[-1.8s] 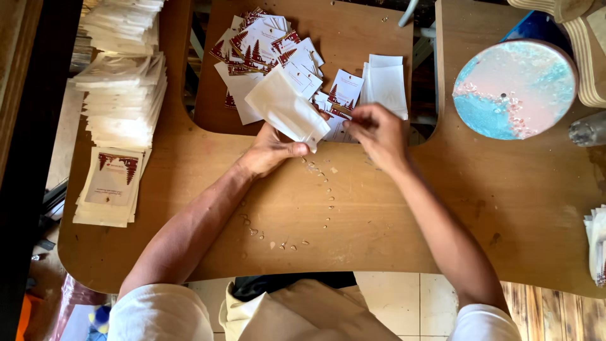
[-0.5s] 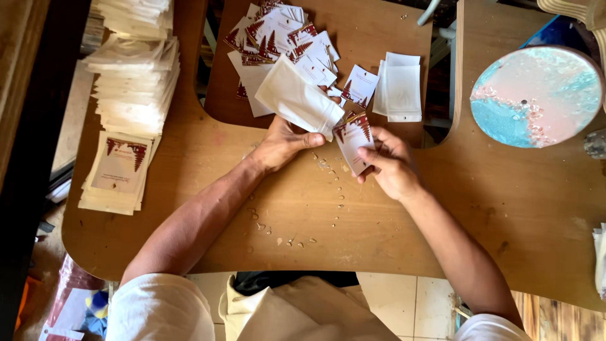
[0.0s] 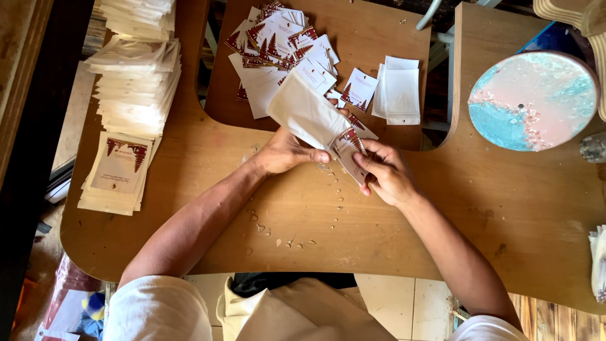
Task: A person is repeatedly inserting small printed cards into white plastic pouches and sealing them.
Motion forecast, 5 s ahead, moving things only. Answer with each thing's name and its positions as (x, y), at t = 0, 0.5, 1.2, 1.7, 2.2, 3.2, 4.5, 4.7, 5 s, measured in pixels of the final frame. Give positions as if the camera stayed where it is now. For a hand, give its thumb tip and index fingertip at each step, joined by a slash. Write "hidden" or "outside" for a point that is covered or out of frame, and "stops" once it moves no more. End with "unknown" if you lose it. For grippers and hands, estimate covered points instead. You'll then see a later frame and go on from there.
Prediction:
white plastic pouch: (308, 114) (316, 119) (317, 124) (303, 112) (319, 123) (321, 134) (329, 146) (333, 153) (345, 137)
printed card with red trees: (352, 155) (352, 158) (351, 159) (346, 139) (342, 141) (339, 143) (334, 147) (335, 153) (343, 134)
left hand: (336, 163)/(340, 118) (335, 170)/(347, 130) (339, 178)/(351, 142) (335, 166)/(334, 131) (340, 179)/(346, 143) (336, 178)/(342, 112) (347, 186)/(354, 163) (349, 191)/(354, 171) (350, 170)/(353, 156)
right hand: (355, 154)/(347, 145) (357, 157)/(349, 144) (356, 156)/(350, 152) (365, 154)/(365, 163) (361, 159)/(361, 168) (359, 160)/(361, 168) (356, 159)/(352, 161) (349, 159)/(354, 156) (353, 148)/(359, 146)

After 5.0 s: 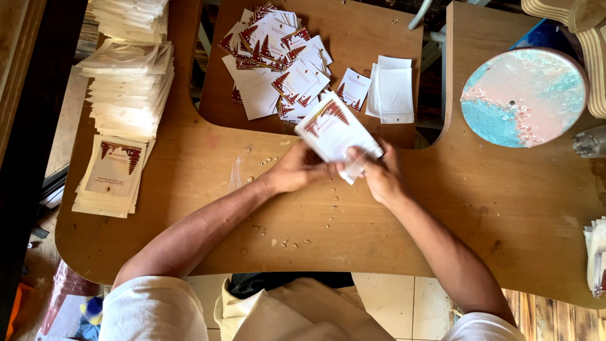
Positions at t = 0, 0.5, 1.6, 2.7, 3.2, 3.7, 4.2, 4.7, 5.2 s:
white plastic pouch: (337, 135) (335, 131) (352, 120) (114, 165) (118, 159) (112, 170) stops
printed card with red trees: (335, 133) (334, 126) (354, 116) (115, 167) (120, 161) (115, 164) stops
white plastic pouch: (395, 90) (395, 90) (395, 90) (395, 90) (395, 90) (395, 90) (398, 90) (404, 65) (334, 89)
left hand: (343, 169)/(347, 155) (331, 139)/(334, 139) (322, 147)/(315, 160) (134, 182)/(62, 163) (137, 165)/(80, 141) (340, 118)/(330, 97) (398, 98)/(387, 66) (386, 51)/(386, 48) (309, 66)/(306, 65)
right hand: (346, 147)/(352, 145) (336, 165)/(340, 159) (347, 156)/(348, 166) (346, 156)/(344, 160) (341, 159)/(339, 162) (332, 171)/(334, 175) (333, 168)/(345, 178) (332, 167)/(338, 175) (369, 135)/(348, 132)

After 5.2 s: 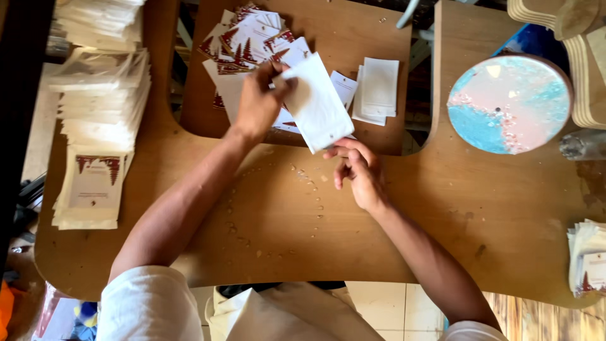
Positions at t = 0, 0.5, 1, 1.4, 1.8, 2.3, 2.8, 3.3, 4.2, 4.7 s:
white plastic pouch: (318, 102) (320, 131) (306, 149) (304, 148) (301, 141) (297, 128) (287, 120) (286, 120) (284, 123) (294, 133)
printed card with red trees: (345, 88) (345, 88) (345, 88) (345, 88) (345, 88) (345, 88) (334, 88) (332, 85) (339, 148) (337, 154)
left hand: (292, 79)/(289, 78) (296, 145)/(304, 110) (321, 208)/(339, 166) (323, 203)/(338, 158) (319, 193)/(334, 150) (310, 180)/(322, 141) (308, 162)/(314, 124) (313, 160)/(314, 120) (316, 162)/(315, 134) (316, 186)/(328, 141)
right hand: (353, 151)/(334, 144) (342, 153)/(344, 160) (333, 165)/(334, 172) (335, 161)/(336, 172) (328, 169)/(329, 168) (329, 161)/(330, 150) (330, 99)/(343, 65) (340, 73)/(344, 71) (348, 157)/(345, 139) (349, 161)/(347, 141)

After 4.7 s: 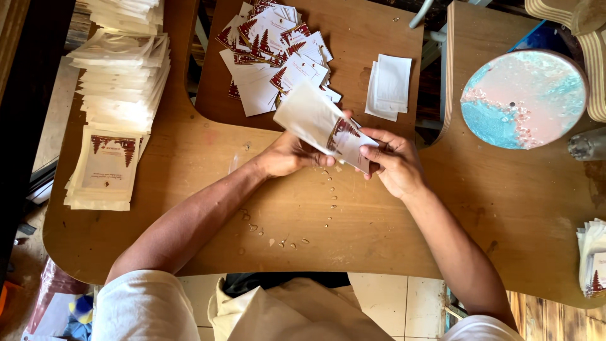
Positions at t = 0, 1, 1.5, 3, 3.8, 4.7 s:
white plastic pouch: (313, 118) (324, 131) (340, 110) (353, 135) (354, 134) (294, 122)
printed card with red trees: (351, 145) (339, 146) (345, 128) (353, 131) (355, 130) (294, 118)
left hand: (334, 171)/(347, 126) (331, 179)/(348, 149) (327, 133)/(332, 140) (339, 154)/(332, 167) (343, 164)/(324, 168) (277, 141)/(262, 148)
right hand: (363, 151)/(361, 132) (357, 155)/(355, 158) (354, 146)/(352, 140) (351, 151)/(352, 161) (340, 161)/(342, 175) (353, 148)/(351, 165)

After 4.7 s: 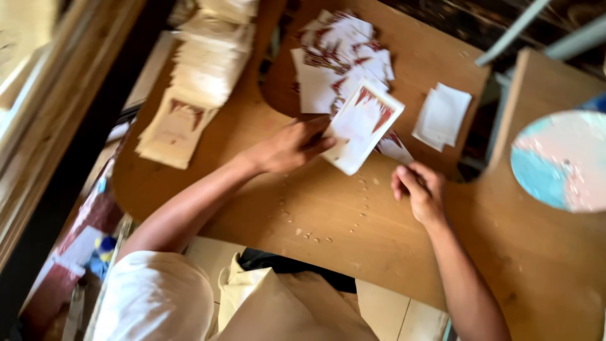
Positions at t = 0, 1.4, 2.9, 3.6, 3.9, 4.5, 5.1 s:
white plastic pouch: (361, 127) (172, 126) (183, 129) stops
printed card with red trees: (363, 123) (175, 122) (185, 124) stops
white plastic pouch: (447, 115) (447, 115) (439, 115) (394, 142) (395, 134) (384, 95) (384, 94)
printed card with red trees: (394, 149) (394, 149) (394, 149) hidden hidden (395, 143) (422, 126)
left hand: (336, 141)/(320, 144) (255, 135)/(234, 113) (425, 84)/(422, 80) (390, 196)/(432, 163) (393, 188)/(424, 168) (385, 136)/(400, 116) (387, 135)/(401, 114)
right hand: (399, 165)/(393, 181) (391, 172)/(388, 179) (431, 159)/(423, 166) (401, 173)/(395, 180) (413, 170)/(397, 186) (390, 159)/(403, 138) (421, 115)/(427, 112)

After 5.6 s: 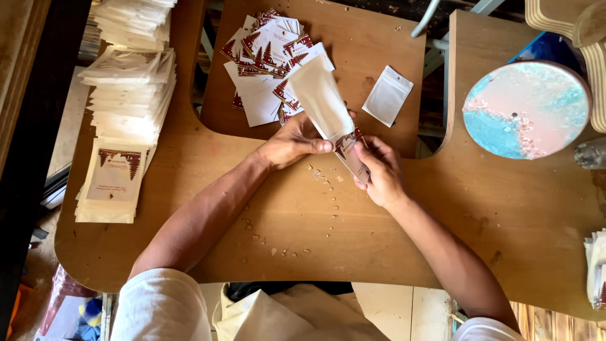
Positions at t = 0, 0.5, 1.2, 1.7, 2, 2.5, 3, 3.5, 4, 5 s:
white plastic pouch: (321, 99) (314, 107) (315, 109) (321, 113) (320, 115) (321, 112) (315, 109) (315, 114) (317, 118) (343, 128)
printed card with red trees: (353, 156) (360, 152) (356, 156) (354, 156) (352, 156) (350, 151) (351, 147) (349, 152) (348, 149) (352, 144)
left hand: (335, 149)/(344, 113) (334, 154)/(339, 102) (335, 163)/(343, 105) (335, 168)/(349, 124) (338, 169)/(353, 115) (333, 167)/(353, 114) (340, 177)/(355, 126) (331, 159)/(344, 107) (338, 171)/(351, 117) (344, 136)/(347, 144)
right hand: (357, 144)/(352, 145) (365, 140)/(360, 141) (360, 144)/(352, 140) (359, 143)/(354, 139) (359, 143)/(354, 134) (363, 144)/(354, 143) (358, 155)/(355, 163) (350, 160)/(350, 169) (353, 157)/(352, 166) (354, 152)/(358, 164)

